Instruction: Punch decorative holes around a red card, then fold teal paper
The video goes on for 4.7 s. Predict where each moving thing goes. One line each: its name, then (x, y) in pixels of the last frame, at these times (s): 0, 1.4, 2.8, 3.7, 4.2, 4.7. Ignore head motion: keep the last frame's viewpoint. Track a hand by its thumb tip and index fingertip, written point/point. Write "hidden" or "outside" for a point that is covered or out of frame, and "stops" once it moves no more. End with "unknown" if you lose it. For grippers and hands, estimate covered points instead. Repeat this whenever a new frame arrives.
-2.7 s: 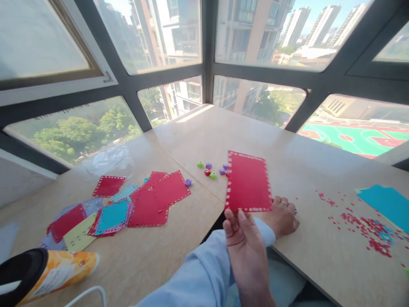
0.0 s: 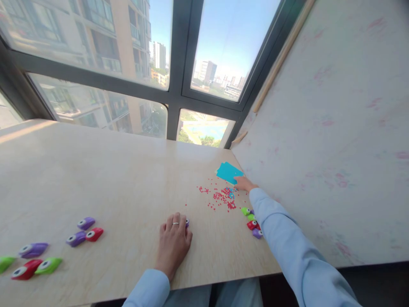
teal paper sheet: (229, 173) (230, 172) (238, 173) (229, 174) hidden hidden
stack of teal and yellow paper: (229, 173) (229, 175) (239, 174) (229, 175) stops
right hand: (231, 185)/(232, 181) (236, 182)/(234, 181) (250, 180)/(255, 183) (238, 178)/(237, 181) unknown

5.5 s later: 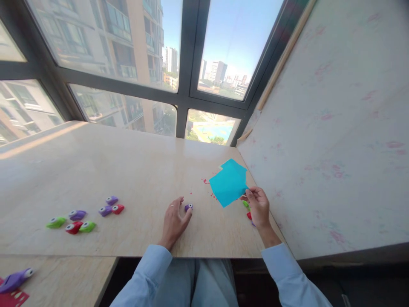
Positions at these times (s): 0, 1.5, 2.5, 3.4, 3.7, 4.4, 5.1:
teal paper sheet: (228, 185) (186, 247) (197, 254) (197, 250) (198, 250) (199, 255) (224, 242)
left hand: (189, 208)/(184, 199) (175, 217)/(175, 225) (188, 228)/(187, 229) (186, 230)/(188, 227) (185, 230)/(188, 227) (189, 226)/(186, 219) (206, 248)/(198, 216)
right hand: (247, 190)/(250, 190) (210, 225)/(205, 214) (211, 228)/(209, 227) (212, 228)/(210, 224) (212, 229)/(210, 226) (210, 229)/(209, 222) (235, 224)/(237, 221)

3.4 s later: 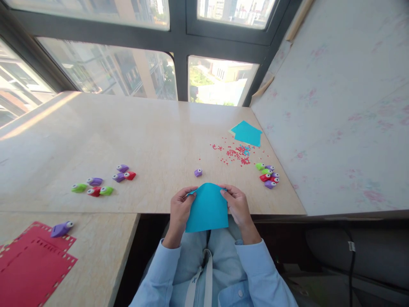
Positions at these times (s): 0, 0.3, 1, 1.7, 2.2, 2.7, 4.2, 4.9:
teal paper sheet: (208, 208) (208, 208) (209, 212) (234, 202) (203, 199) (208, 198) (218, 203) (215, 208)
left hand: (196, 192)/(197, 189) (195, 192)/(198, 190) (198, 188)/(194, 182) (215, 208)/(207, 179) (189, 190)/(202, 190) (198, 191)/(204, 188) (206, 201)/(201, 185) (208, 203)/(207, 203)
right hand: (221, 190)/(219, 186) (222, 191)/(219, 187) (219, 190)/(218, 184) (247, 185)/(248, 182) (225, 195)/(222, 186) (226, 188)/(225, 181) (234, 196)/(235, 191) (232, 200)/(232, 194)

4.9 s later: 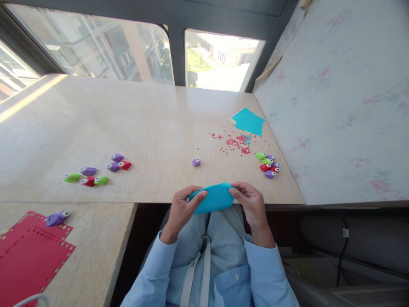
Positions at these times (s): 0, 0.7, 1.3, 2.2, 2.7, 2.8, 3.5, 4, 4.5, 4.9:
teal paper sheet: (213, 198) (213, 218) (217, 221) (219, 227) (217, 223) (216, 223) (212, 219) (211, 213) (215, 209) (216, 207)
left hand: (206, 193)/(205, 193) (204, 188)/(198, 202) (210, 202)/(210, 202) (205, 200)/(206, 195) (203, 199)/(202, 197) (206, 203)/(201, 198) (207, 205)/(203, 190) (206, 200)/(202, 186) (206, 198)/(204, 190) (209, 200)/(207, 192)
right hand: (230, 190)/(230, 184) (224, 197)/(220, 191) (226, 196)/(226, 194) (222, 193)/(216, 198) (228, 194)/(220, 198) (229, 195)/(220, 197) (225, 200)/(224, 191) (225, 200)/(224, 191) (234, 192)/(230, 193) (234, 191)/(232, 193)

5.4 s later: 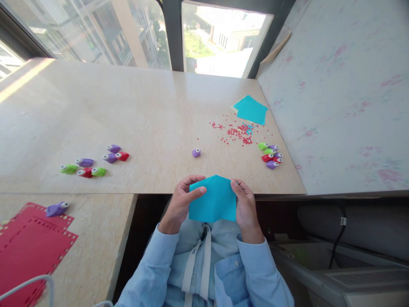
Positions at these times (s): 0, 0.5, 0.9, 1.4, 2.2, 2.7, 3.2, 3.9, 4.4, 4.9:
teal paper sheet: (214, 200) (201, 175) (212, 169) (216, 176) (220, 181) (216, 184) (217, 185) (217, 189) stops
left hand: (206, 189)/(203, 180) (199, 185)/(199, 180) (230, 196)/(236, 184) (222, 190)/(226, 178) (212, 157)/(211, 163) (207, 164)/(209, 165) (209, 167)/(213, 163) (216, 179)/(221, 174) (209, 179)/(216, 174) (208, 177)/(209, 173)
right hand: (233, 182)/(231, 185) (237, 182)/(239, 171) (234, 181)/(229, 174) (236, 177)/(233, 173) (230, 163)/(227, 159) (226, 166)/(223, 162) (223, 167)/(220, 165) (223, 172)/(217, 171) (222, 179)/(216, 173) (222, 177)/(220, 173)

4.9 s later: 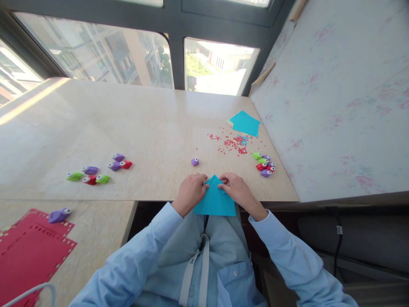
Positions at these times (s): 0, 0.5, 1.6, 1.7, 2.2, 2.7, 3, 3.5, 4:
teal paper sheet: (215, 198) (217, 195) (217, 201) (216, 201) (214, 194) (219, 189) (220, 180) (220, 176) (229, 184)
left hand: (206, 185)/(207, 181) (209, 185)/(209, 184) (212, 178)/(212, 184) (213, 178)/(212, 184) (215, 182)/(207, 190) (211, 183)/(209, 187) (220, 188)/(221, 190) (228, 192)/(233, 191) (225, 190)/(230, 180)
right hand: (219, 185)/(218, 181) (219, 181)/(222, 181) (225, 179)/(221, 182) (224, 179)/(221, 182) (222, 180)/(222, 182) (226, 179)/(225, 182) (227, 180)/(227, 181) (238, 185)/(240, 187) (238, 188)/(239, 185)

